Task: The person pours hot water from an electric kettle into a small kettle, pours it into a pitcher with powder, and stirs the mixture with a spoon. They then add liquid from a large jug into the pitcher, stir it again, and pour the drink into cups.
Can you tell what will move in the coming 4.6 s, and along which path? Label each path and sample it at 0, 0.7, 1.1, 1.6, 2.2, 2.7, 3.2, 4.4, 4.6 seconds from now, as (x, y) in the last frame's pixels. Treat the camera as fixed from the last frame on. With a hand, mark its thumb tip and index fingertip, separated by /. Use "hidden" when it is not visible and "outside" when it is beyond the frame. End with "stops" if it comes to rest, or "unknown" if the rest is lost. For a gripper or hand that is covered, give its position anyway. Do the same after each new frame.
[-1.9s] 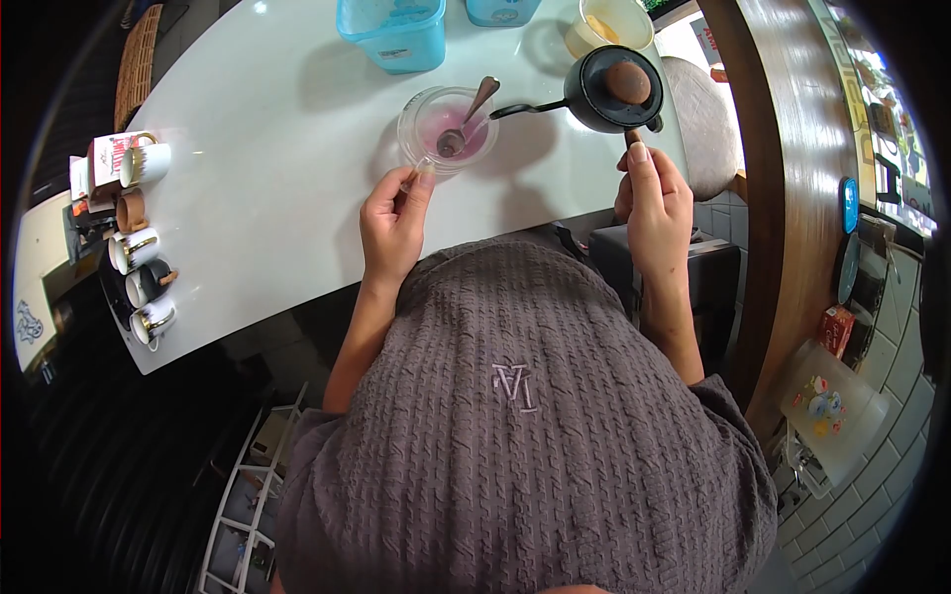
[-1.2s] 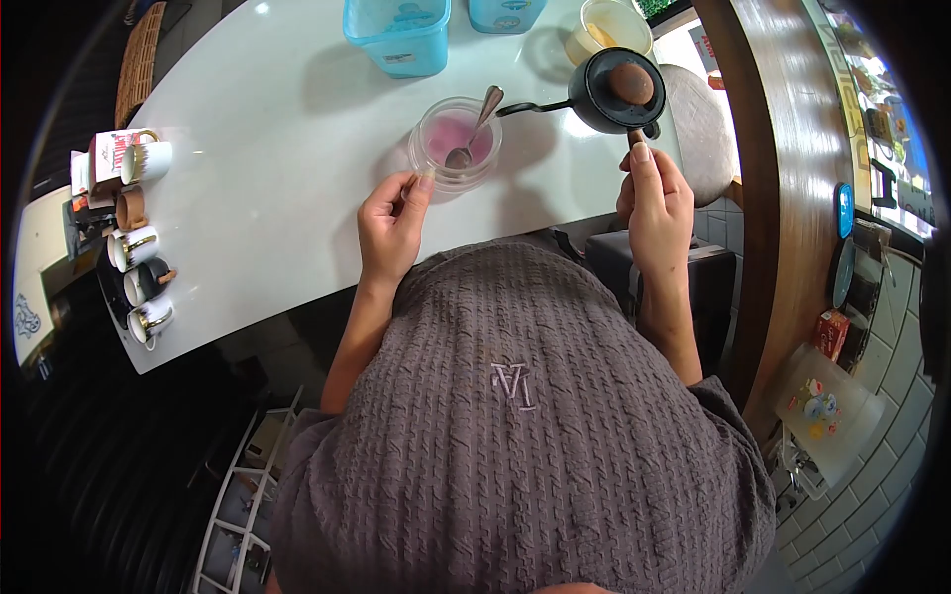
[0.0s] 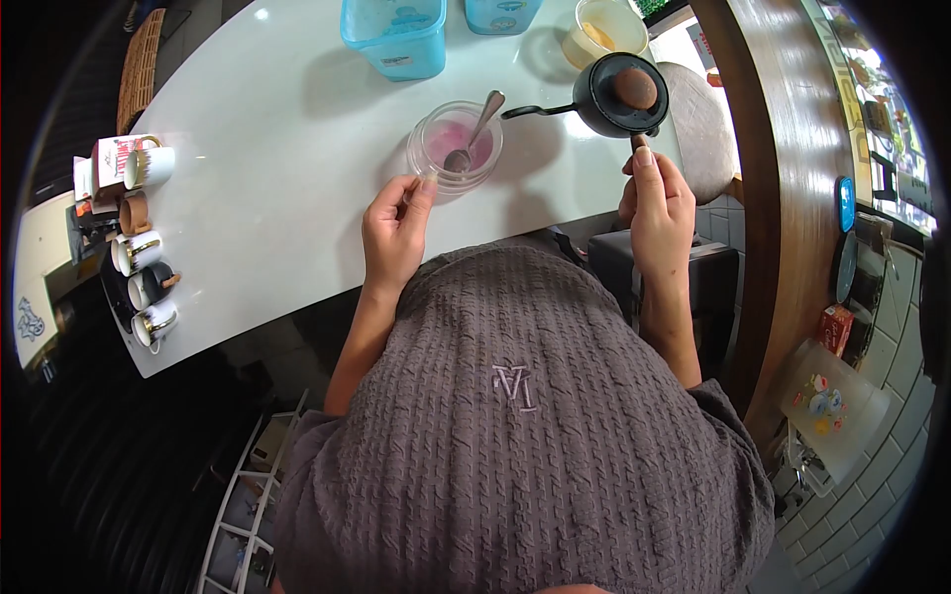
black gooseneck kettle: (618, 95) (617, 99) (628, 121) (625, 124) stops
small glass pitcher: (455, 146) (473, 141) (467, 136) (461, 136) (458, 136) stops
metal spoon: (474, 134) (474, 134) (474, 134) (474, 134) (474, 134) (469, 125) (452, 132) (458, 112) (455, 117)
left hand: (428, 180)/(432, 192) (447, 175)/(448, 183) (439, 174)/(447, 177) (434, 173)/(442, 179) (428, 172)/(436, 177) (424, 170)/(433, 174) (425, 172)/(435, 178) (433, 177)/(431, 178) (438, 178)/(435, 176)
right hand: (645, 151)/(626, 171) (645, 154)/(626, 172) (652, 166)/(631, 181) (641, 163)/(624, 179) (642, 158)/(631, 171) (480, 102)/(491, 88) (457, 123)/(462, 116) (472, 126)/(463, 112) (480, 130)/(469, 115)

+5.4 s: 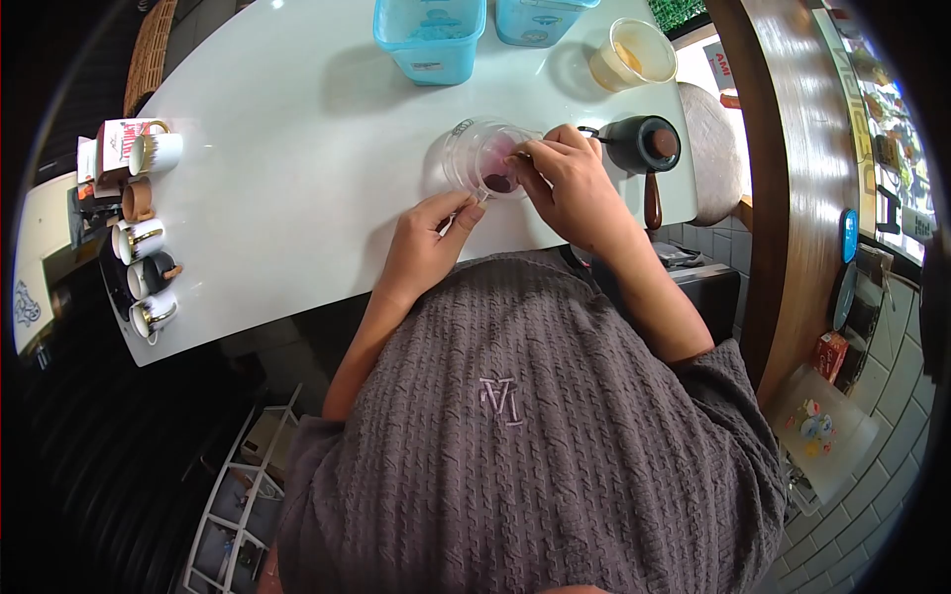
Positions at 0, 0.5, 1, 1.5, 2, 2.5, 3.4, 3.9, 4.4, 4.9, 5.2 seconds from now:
metal spoon: (507, 169) (499, 154) (512, 166) (522, 170) (508, 150) (503, 167) (506, 158) (516, 180) (513, 168) (503, 154) (513, 175)

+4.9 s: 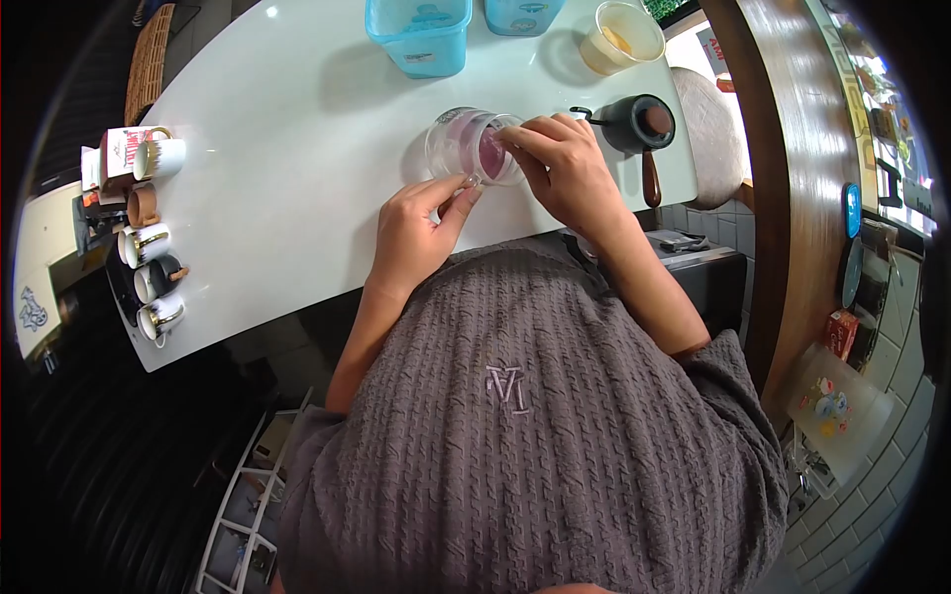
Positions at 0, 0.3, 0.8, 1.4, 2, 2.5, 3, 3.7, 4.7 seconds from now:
small glass pitcher: (475, 149) (475, 149) (468, 147) (477, 146) (500, 141) (453, 129) (434, 144) (458, 153) (736, 377)
metal spoon: (496, 135) (506, 155) (493, 143) (518, 162) (544, 171) (586, 169) (570, 156) (575, 161) (598, 185)
right hand: (519, 150)/(511, 133) (522, 152)/(520, 143) (514, 157)/(506, 141) (552, 208)/(548, 194) (582, 228)/(585, 217) (604, 195)/(603, 183) (587, 190)/(591, 191) (587, 193)/(593, 192) (828, 465)/(826, 480)

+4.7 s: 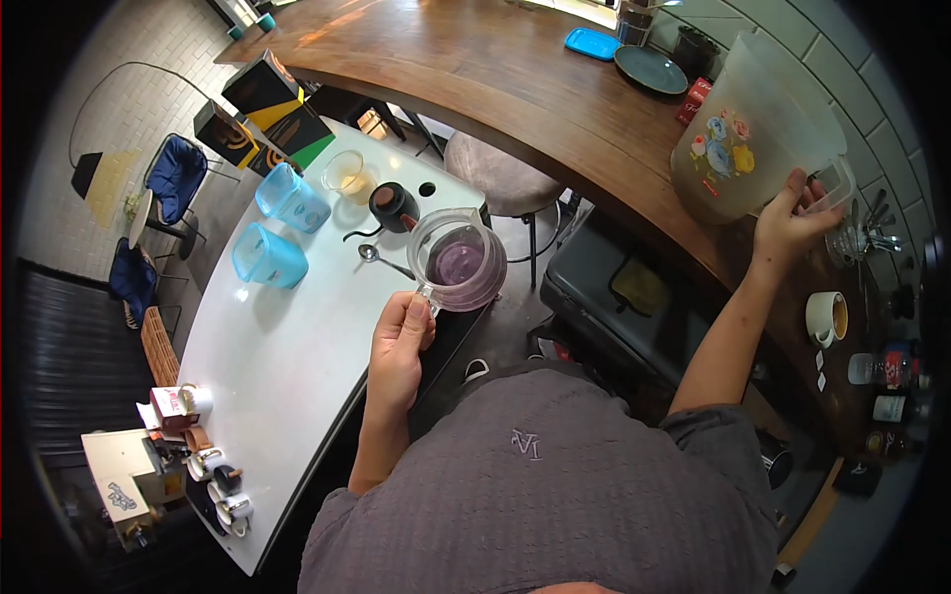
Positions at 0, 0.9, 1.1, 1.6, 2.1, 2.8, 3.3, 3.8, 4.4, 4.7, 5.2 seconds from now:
small glass pitcher: (458, 260) (420, 272) (423, 272) (419, 269) (393, 280) (401, 287) (407, 289) (410, 293) (421, 293) (424, 295) (427, 302)
large plastic jug with flower print: (755, 137) (746, 132) (740, 129) (621, 159) (570, 162) (570, 159) (574, 160) (581, 165) (591, 168) (596, 173) (597, 179)
left hand: (417, 301)/(432, 314) (382, 314)/(398, 327) (384, 312)/(400, 326) (379, 311)/(397, 321) (366, 328)/(385, 331) (371, 326)/(391, 331) (378, 326)/(398, 328) (381, 328)/(399, 336) (392, 327)/(411, 328) (396, 328)/(415, 333) (398, 332)/(417, 341)
right hand: (799, 172)/(831, 185) (854, 163)/(825, 189) (865, 143)/(834, 178) (779, 25)/(745, 91) outside/(713, 57) outside/(675, 35) outside/(684, 37) outside/(698, 40) outside/(702, 52) outside/(704, 58) (624, 3)/(699, 69)

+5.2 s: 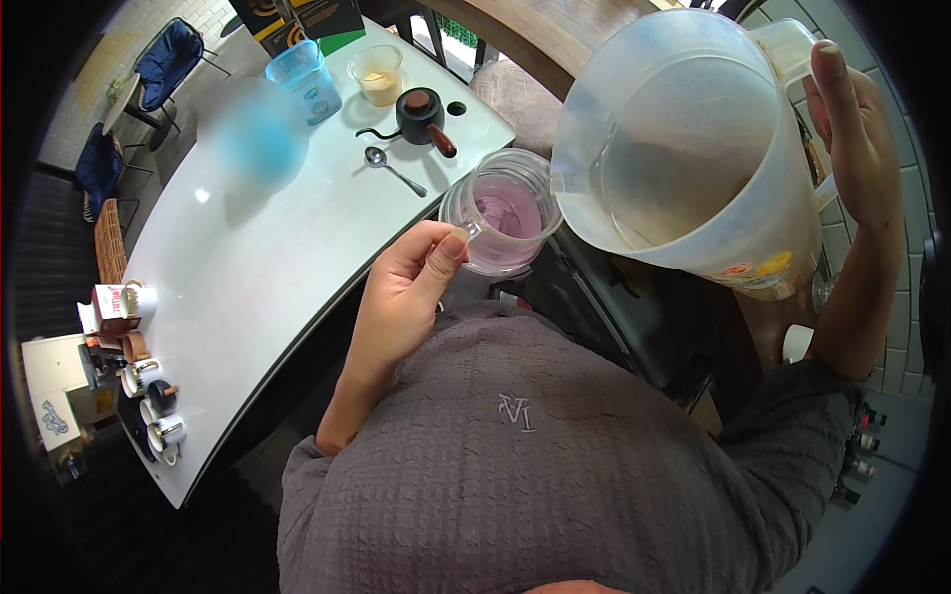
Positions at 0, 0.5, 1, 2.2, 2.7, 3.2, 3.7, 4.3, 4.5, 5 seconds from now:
right hand: (824, 58)/(827, 119) (822, 55)/(811, 112) (819, 50)/(809, 107) (805, 53)/(806, 110) (808, 54)/(807, 111) (816, 49)/(809, 110) (810, 55)/(812, 117) (816, 56)/(826, 122) (818, 50)/(822, 118) (822, 64)/(837, 132)

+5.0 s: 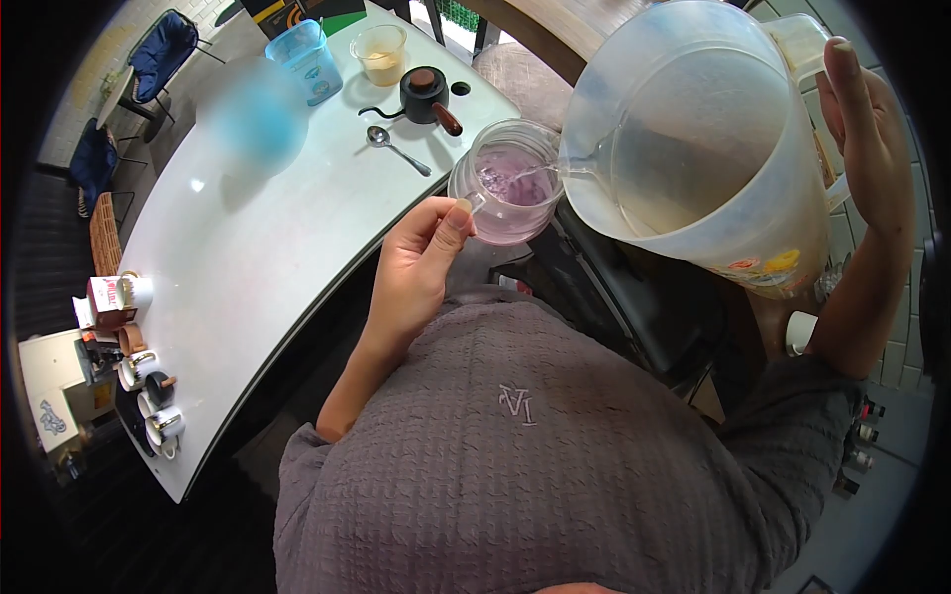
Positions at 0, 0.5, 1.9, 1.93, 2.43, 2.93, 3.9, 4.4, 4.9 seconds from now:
small glass pitcher: (507, 181) (507, 184) (527, 191) (527, 191) (525, 190) (522, 184) (526, 171) (531, 170) (533, 175)
large plastic jug with flower print: (697, 146) (700, 150) (711, 167) (711, 167) (709, 167) (707, 159) (708, 149) (711, 150) (712, 155)
left hand: (463, 214)/(475, 226) (462, 215)/(477, 226) (477, 212)/(492, 230) (476, 212)/(491, 230) (478, 210)/(490, 229) (476, 203)/(489, 224) (482, 190)/(496, 210) stops
right hand: (836, 55)/(848, 121) (841, 58)/(852, 129) (869, 87)/(828, 74) (869, 87)/(828, 74) (868, 84)/(826, 72) (861, 75)/(820, 69) (838, 66)/(804, 86) (842, 71)/(817, 102) unknown

